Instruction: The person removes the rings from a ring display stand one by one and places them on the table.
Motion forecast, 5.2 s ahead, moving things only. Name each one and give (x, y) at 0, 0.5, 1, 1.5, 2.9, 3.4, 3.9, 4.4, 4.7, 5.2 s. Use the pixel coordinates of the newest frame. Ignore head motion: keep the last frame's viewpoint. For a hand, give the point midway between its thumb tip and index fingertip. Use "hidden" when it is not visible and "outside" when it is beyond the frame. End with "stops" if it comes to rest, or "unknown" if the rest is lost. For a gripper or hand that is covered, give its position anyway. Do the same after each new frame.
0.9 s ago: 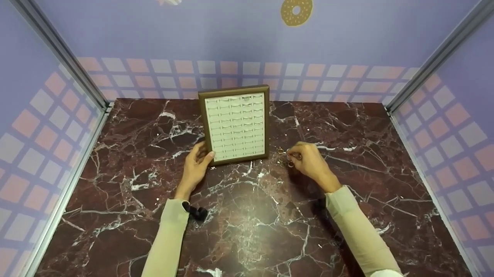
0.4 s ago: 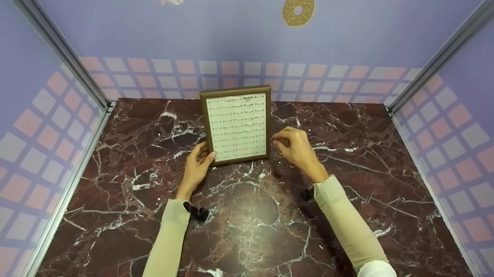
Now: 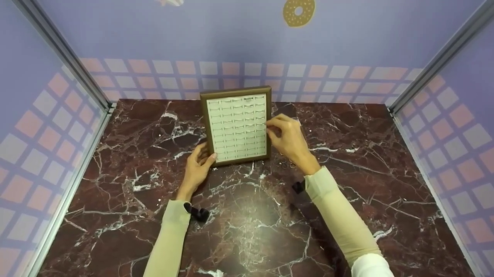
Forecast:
small metal ring: (249, 98) (249, 98) (247, 98) (246, 98) (249, 98) (255, 101) (261, 109) (268, 116) (274, 123) (285, 131)
right hand: (264, 124) (257, 110) (246, 99) (244, 97) (248, 98) (253, 101) (260, 106) (267, 115) (273, 121) (284, 130)

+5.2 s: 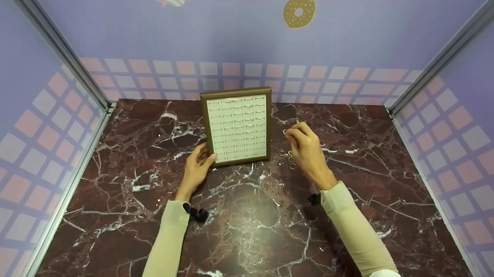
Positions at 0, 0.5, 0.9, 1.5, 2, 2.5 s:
small metal ring: (285, 132) (296, 140) (300, 149) (300, 158) (301, 165) hidden
right hand: (284, 131) (295, 140) (299, 148) (301, 159) (300, 162) unknown

